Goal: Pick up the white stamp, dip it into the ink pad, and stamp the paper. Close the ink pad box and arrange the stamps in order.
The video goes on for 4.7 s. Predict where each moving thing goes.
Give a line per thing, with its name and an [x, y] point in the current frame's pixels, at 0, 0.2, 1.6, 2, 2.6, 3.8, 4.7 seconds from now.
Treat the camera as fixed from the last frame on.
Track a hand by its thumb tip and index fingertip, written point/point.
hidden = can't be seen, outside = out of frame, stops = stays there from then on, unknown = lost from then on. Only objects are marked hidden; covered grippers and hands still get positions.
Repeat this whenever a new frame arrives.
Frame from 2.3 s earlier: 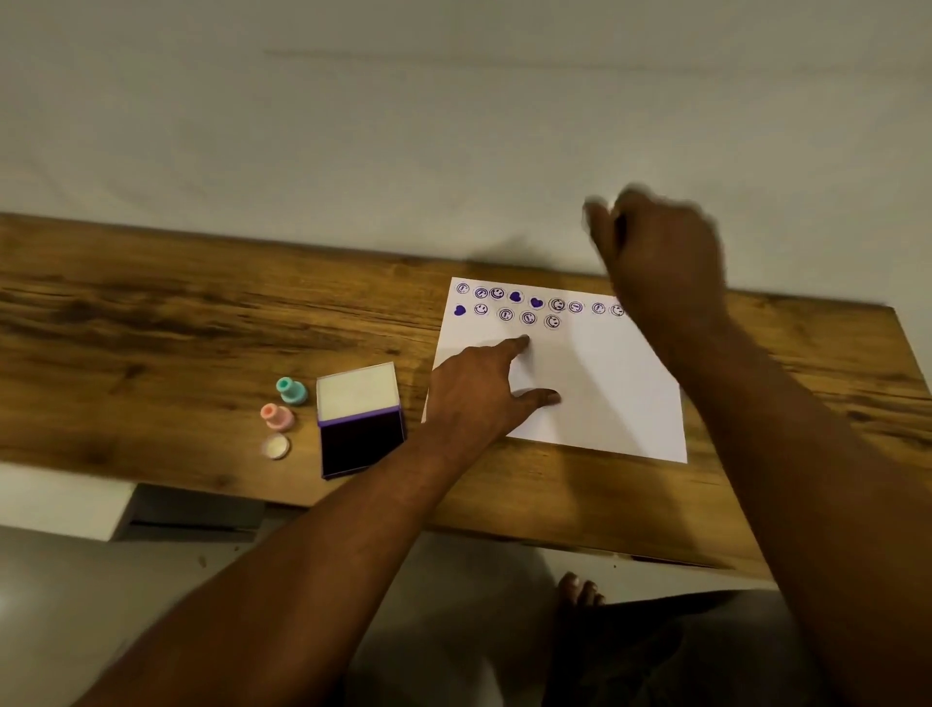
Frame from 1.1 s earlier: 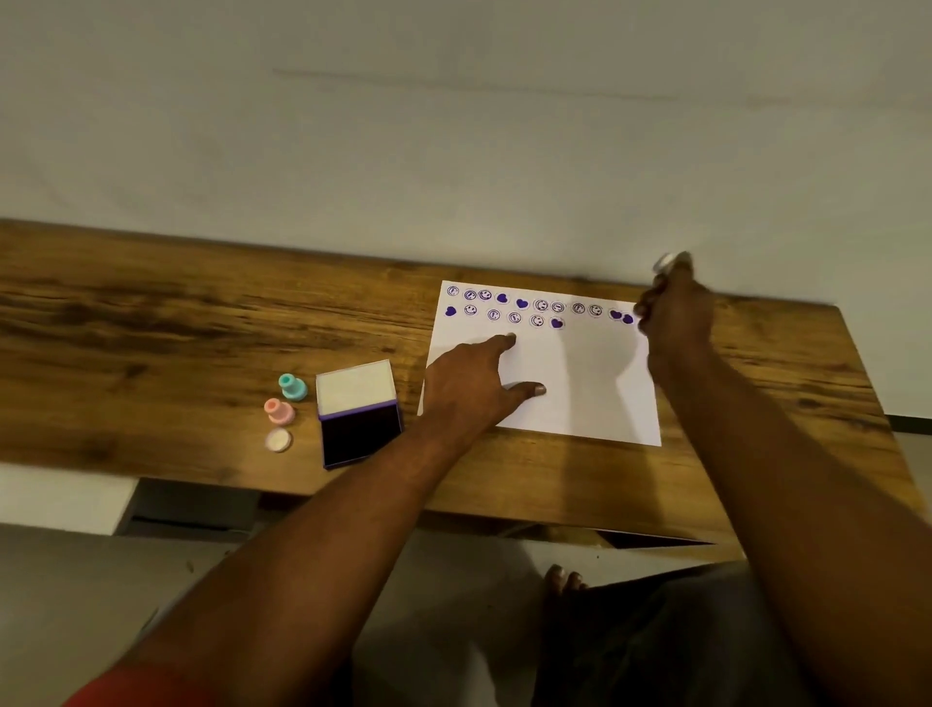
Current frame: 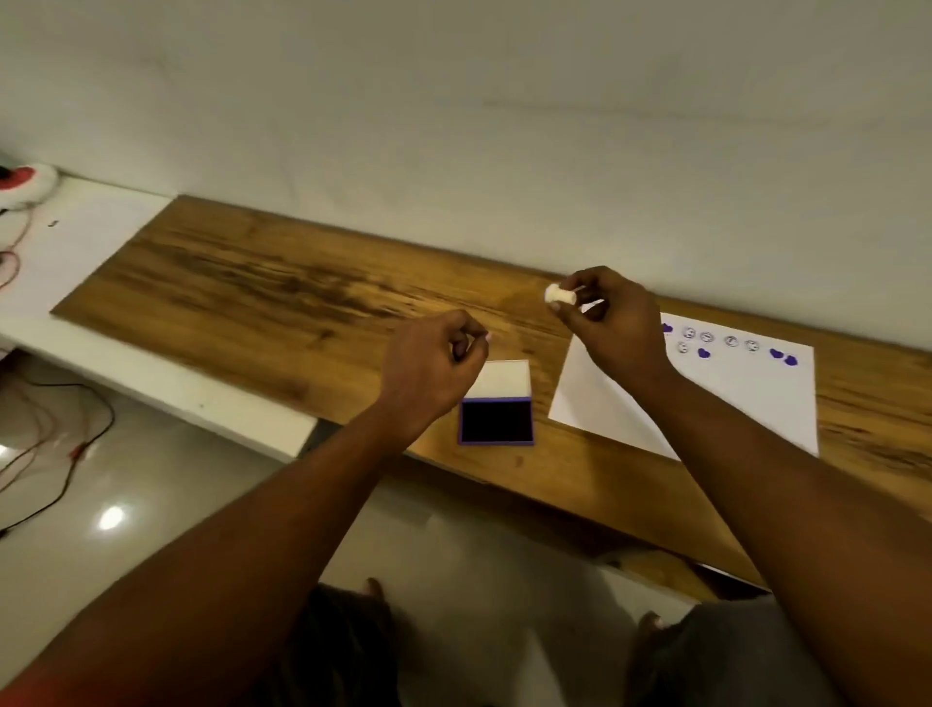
white stamp: [561, 296] [477, 341] [426, 406] stops
left hand: [486, 333]/[480, 342] [435, 368]/[405, 382] [431, 417]/[416, 408] [433, 410]/[416, 390] [490, 465]/[489, 435] [491, 462]/[482, 431] [491, 457]/[484, 428]
right hand: [554, 300]/[566, 287] [476, 347]/[474, 324] [425, 406]/[415, 394] [481, 379]/[487, 346] [502, 363]/[504, 353] [507, 371]/[490, 355] [493, 425]/[483, 378]

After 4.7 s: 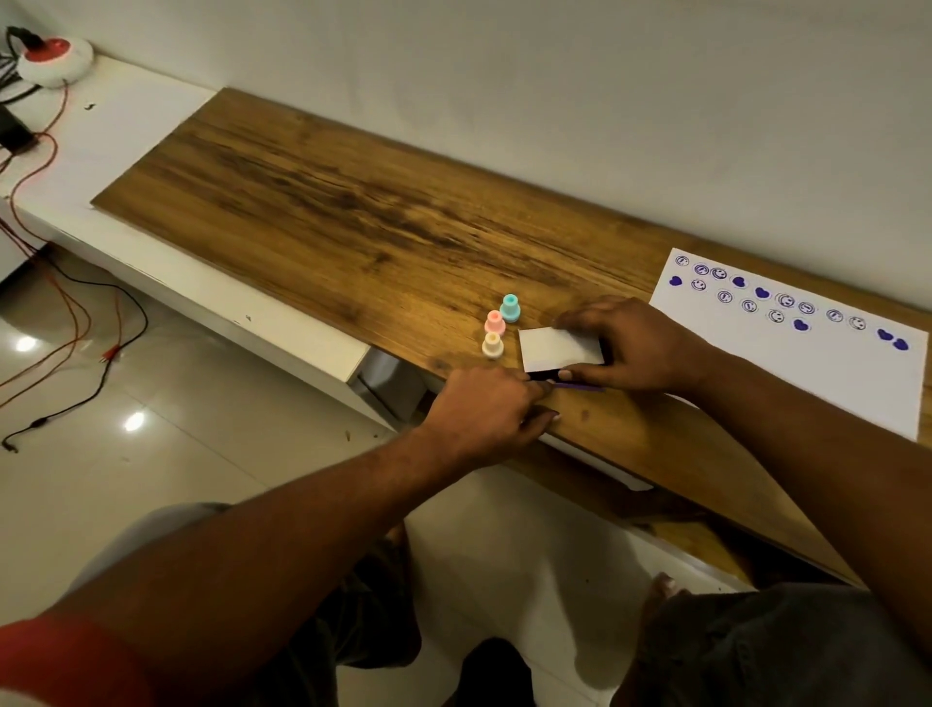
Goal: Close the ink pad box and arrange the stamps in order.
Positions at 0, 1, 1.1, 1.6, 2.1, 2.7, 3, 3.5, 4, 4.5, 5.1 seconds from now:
purple ink pad box with white lid: [562, 354] [563, 367] [563, 367] [562, 364] [564, 354] [538, 353] [536, 344] [540, 342] [534, 339] [552, 342] [563, 327]
left hand: [557, 407]/[547, 376] [562, 401]/[550, 386] [559, 400]/[552, 376] [557, 396]/[549, 361] [558, 376]/[551, 337] [527, 303]/[507, 281] [520, 300]/[501, 279] [522, 298]/[502, 279] [520, 297]/[499, 277] [566, 369]/[543, 338] [570, 364]/[553, 328]
right hand: [564, 373]/[552, 323] [576, 398]/[561, 339] [576, 398]/[561, 341] [576, 387]/[556, 331] [581, 321]/[599, 285] [514, 380]/[588, 320] [532, 379]/[579, 299] [537, 380]/[575, 303] [531, 370]/[584, 295] [557, 384]/[578, 296] [563, 378]/[574, 291]

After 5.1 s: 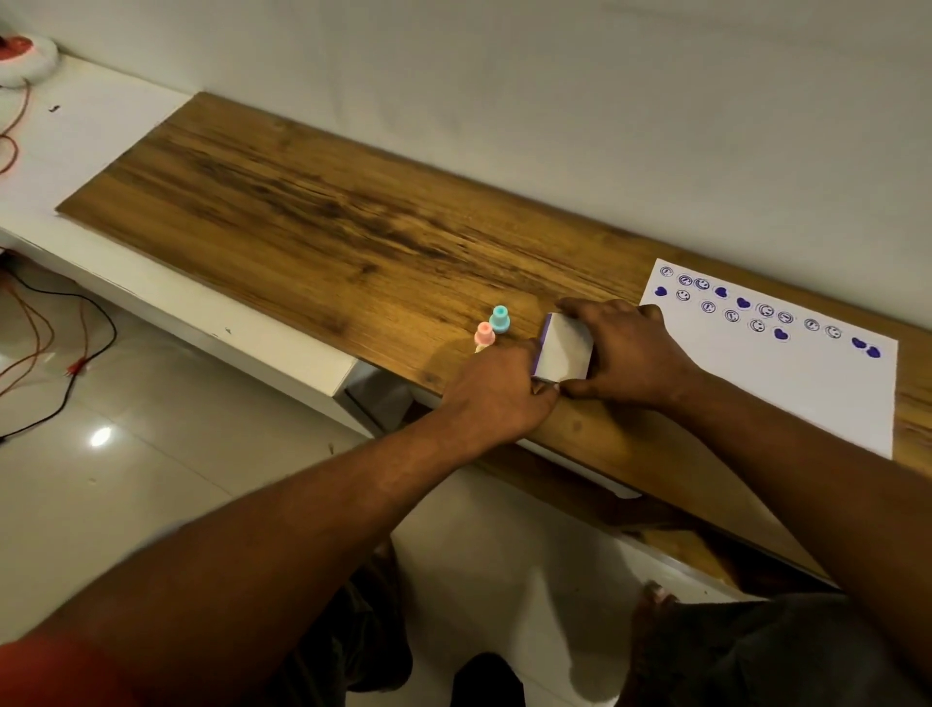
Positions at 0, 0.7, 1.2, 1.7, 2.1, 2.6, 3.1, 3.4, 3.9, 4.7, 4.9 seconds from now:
purple ink pad box with white lid: [564, 347] [591, 257] [591, 254] [588, 232] stops
teal stamp: [499, 318] [499, 318] [499, 318] [499, 318] [526, 250] [565, 225] stops
pink stamp: [485, 334] [485, 334] [485, 334] [485, 334] [485, 334] [485, 334] [485, 334] [485, 334] [493, 295] [554, 242] [552, 241]
left hand: [562, 377]/[544, 340] [497, 298]/[475, 271] [484, 297]/[464, 275] [458, 330]/[463, 305] [455, 327]/[461, 304] [463, 329]/[468, 304] [469, 334]/[468, 306] [467, 341]/[460, 309] stops
right hand: [555, 391]/[563, 303] [576, 301]/[606, 222] [577, 297]/[608, 219] [501, 328]/[481, 296] [522, 253]/[530, 238] [563, 226]/[575, 215] [528, 263]/[514, 239] [500, 332]/[466, 315] [492, 299]/[485, 282] [543, 245]/[571, 237] [543, 242]/[572, 236]

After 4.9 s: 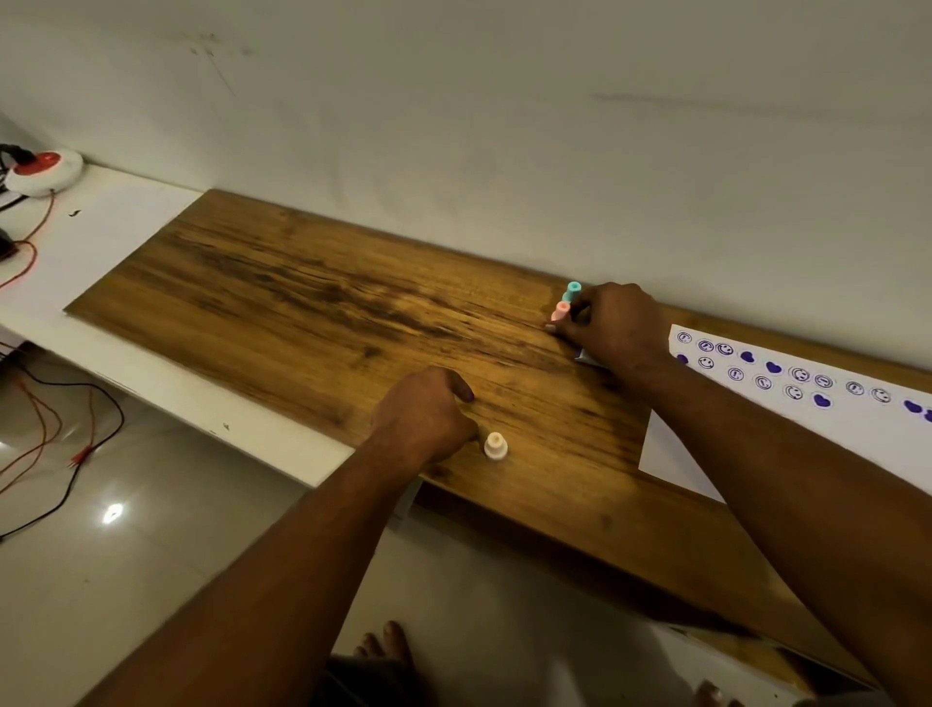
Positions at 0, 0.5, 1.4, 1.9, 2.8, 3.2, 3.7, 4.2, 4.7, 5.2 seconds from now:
white stamp: [495, 446] [495, 446] [543, 339] stops
white paper with purple stamp marks: [804, 434] [804, 434] [804, 434] [804, 434] [804, 434] [797, 444] [779, 434] [778, 433] [768, 435] [768, 435]
left hand: [481, 429]/[473, 393] [482, 431]/[472, 391] [472, 430]/[463, 390] [474, 430]/[466, 391] [608, 432]/[609, 388] [697, 483]/[684, 409] [672, 478]/[660, 415] [674, 476]/[662, 413] [686, 425]/[654, 399] [763, 408]/[716, 373]
right hand: [551, 314]/[580, 305] [527, 332]/[540, 306] [528, 346]/[544, 331] [538, 342]/[558, 330] [760, 377]/[784, 359] [893, 542]/outside [875, 527]/[908, 464] [886, 502]/[925, 456] [831, 403]/[856, 383] [780, 436]/[803, 402]

